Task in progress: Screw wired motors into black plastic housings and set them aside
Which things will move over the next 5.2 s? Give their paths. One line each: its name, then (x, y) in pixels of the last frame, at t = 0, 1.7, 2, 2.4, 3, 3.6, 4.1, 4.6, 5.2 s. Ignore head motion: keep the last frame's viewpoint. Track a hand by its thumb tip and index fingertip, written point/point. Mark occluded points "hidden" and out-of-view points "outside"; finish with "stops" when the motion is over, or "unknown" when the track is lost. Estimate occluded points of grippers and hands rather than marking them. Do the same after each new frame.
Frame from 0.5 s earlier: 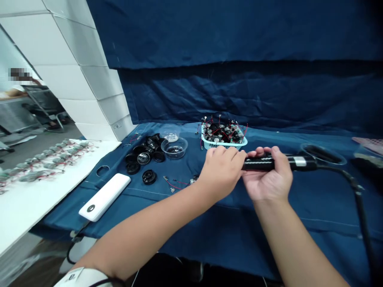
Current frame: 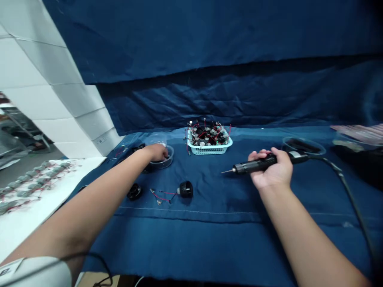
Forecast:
black electric screwdriver: hidden (264, 164) (265, 165) (262, 170) (262, 171) (262, 171) (259, 171) (260, 170) (253, 180)
black housing with wired motor: (185, 190) (185, 190) (185, 190) (185, 190) (185, 190) (185, 190) (185, 190) (187, 190) (203, 205)
left hand: (168, 158)/(165, 156) (167, 160)/(162, 159) (174, 152)/(173, 152) (202, 194)/(204, 194) (204, 198)/(205, 197) (204, 197)/(205, 197) (204, 197)/(204, 181) (193, 200)/(190, 188) (210, 214)/(209, 200)

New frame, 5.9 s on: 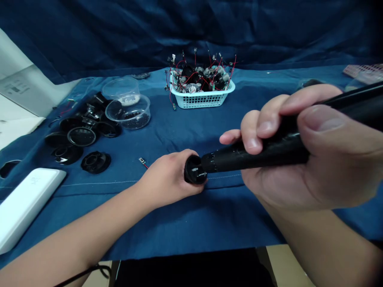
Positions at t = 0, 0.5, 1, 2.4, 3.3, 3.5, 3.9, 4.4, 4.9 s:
black electric screwdriver: (287, 140) (285, 141) (286, 142) (266, 117) (265, 116) (267, 117) (273, 119) (282, 121) (292, 117)
black housing with wired motor: (195, 170) (195, 170) (195, 171) (177, 149) stops
tiny screw: hidden hidden hidden hidden hidden hidden (196, 148) (201, 168) (206, 189)
left hand: (202, 182)/(198, 170) (202, 181)/(196, 173) (203, 181)/(198, 173) (148, 117)/(142, 114) (146, 117)/(140, 117) (141, 109)/(139, 110) (188, 145)/(191, 145) (194, 174)/(206, 182) (192, 187)/(205, 202)
right hand: (272, 100)/(306, 120) (276, 77)/(315, 116) (265, 78)/(307, 127) (274, 91)/(267, 102) (273, 91)/(264, 103) (274, 90)/(265, 104) (287, 85)/(278, 98) (307, 78)/(300, 92) (314, 70)/(302, 87)

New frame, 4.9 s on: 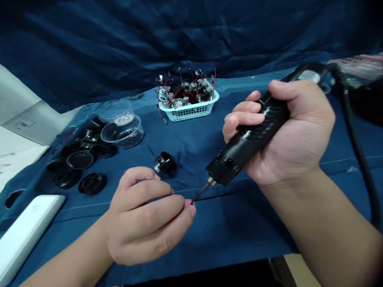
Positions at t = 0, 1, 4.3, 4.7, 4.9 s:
black electric screwdriver: (263, 124) (259, 128) (231, 151) stops
black housing with wired motor: (166, 164) (166, 164) (187, 179) stops
right hand: (271, 81)/(263, 97) (269, 85)/(263, 100) (225, 110)/(257, 121) (232, 110)/(250, 129) (222, 92)/(251, 127)

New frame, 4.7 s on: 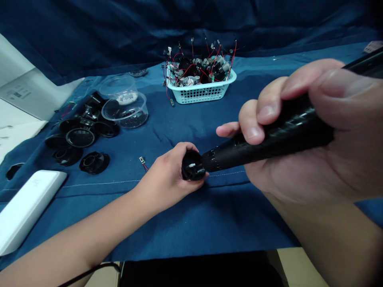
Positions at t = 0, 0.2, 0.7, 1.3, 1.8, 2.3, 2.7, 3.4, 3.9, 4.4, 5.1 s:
black electric screwdriver: (291, 126) (291, 126) (291, 128) (312, 115) (252, 117) (214, 126) stops
black housing with wired motor: (193, 166) (192, 166) (193, 166) (190, 163) (170, 157) (156, 125) (171, 142) (150, 128) (169, 130) (166, 131) (191, 83)
left hand: (202, 175)/(198, 157) (203, 175)/(198, 156) (203, 176)/(197, 157) (202, 174)/(193, 153) (196, 169)/(169, 143) (146, 116)/(162, 127) (172, 132)/(181, 131) (133, 107)/(168, 129) (163, 127)/(173, 131) (163, 129)/(175, 136) (154, 118)/(179, 130)
right hand: (268, 82)/(305, 103) (265, 52)/(310, 99) (272, 63)/(297, 109) (321, 57)/(322, 74) (271, 95)/(258, 104) (202, 125)/(196, 132) (169, 153)/(182, 142) (187, 137)/(183, 131) (184, 134)/(183, 126) (180, 143)/(179, 133) (190, 77)/(195, 77)

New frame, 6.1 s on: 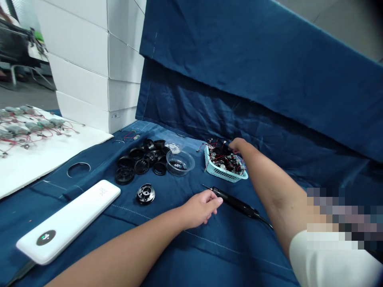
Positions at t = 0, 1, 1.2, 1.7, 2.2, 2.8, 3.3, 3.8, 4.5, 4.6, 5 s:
silver motor with red wires: hidden hidden hidden hidden outside outside (155, 171) (210, 204) (210, 207) (210, 206) (199, 178)
left hand: (224, 199)/(217, 205) (224, 206)/(214, 204) (222, 216)/(214, 207) (39, 147)/(30, 139) outside outside (159, 171)/(154, 168) (213, 204)/(209, 205) (217, 207)/(210, 207) (217, 207)/(209, 205) (208, 181)/(199, 181)
right hand: (225, 147)/(229, 147) (214, 206)/(209, 212) (215, 209)/(209, 212) (209, 209)/(206, 214) (210, 208)/(207, 213) (209, 209)/(207, 216) (211, 208)/(208, 213) (217, 206)/(209, 204) (218, 211)/(213, 212) (217, 210)/(214, 212) (210, 217)/(211, 218)

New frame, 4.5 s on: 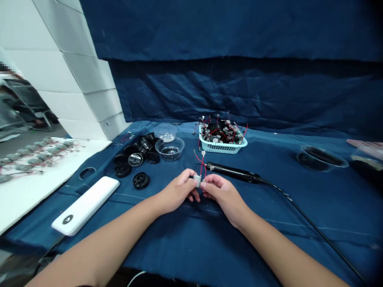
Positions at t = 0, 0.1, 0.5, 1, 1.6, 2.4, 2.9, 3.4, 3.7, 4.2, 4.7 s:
silver motor with red wires: (197, 180) (197, 180) (182, 157) (182, 157) (192, 170) (203, 184) (204, 189) (206, 193) (206, 192) (207, 193) (209, 196)
left hand: (201, 179)/(199, 181) (202, 179)/(198, 179) (184, 157)/(182, 160) (185, 164)/(180, 161) (206, 190)/(202, 189) (203, 189)/(204, 184) (207, 197)/(207, 190) (209, 200)/(212, 194) (210, 201)/(212, 195) (210, 201)/(212, 195) (213, 202)/(216, 200)
right hand: (201, 182)/(203, 184) (202, 182)/(205, 184) (199, 189)/(203, 190) (189, 136)/(192, 143) (162, 137)/(165, 136) (206, 156)/(208, 155) (212, 191)/(212, 188) (216, 194)/(215, 192) (219, 194)/(217, 192) (220, 197)/(217, 196) (220, 200)/(216, 197)

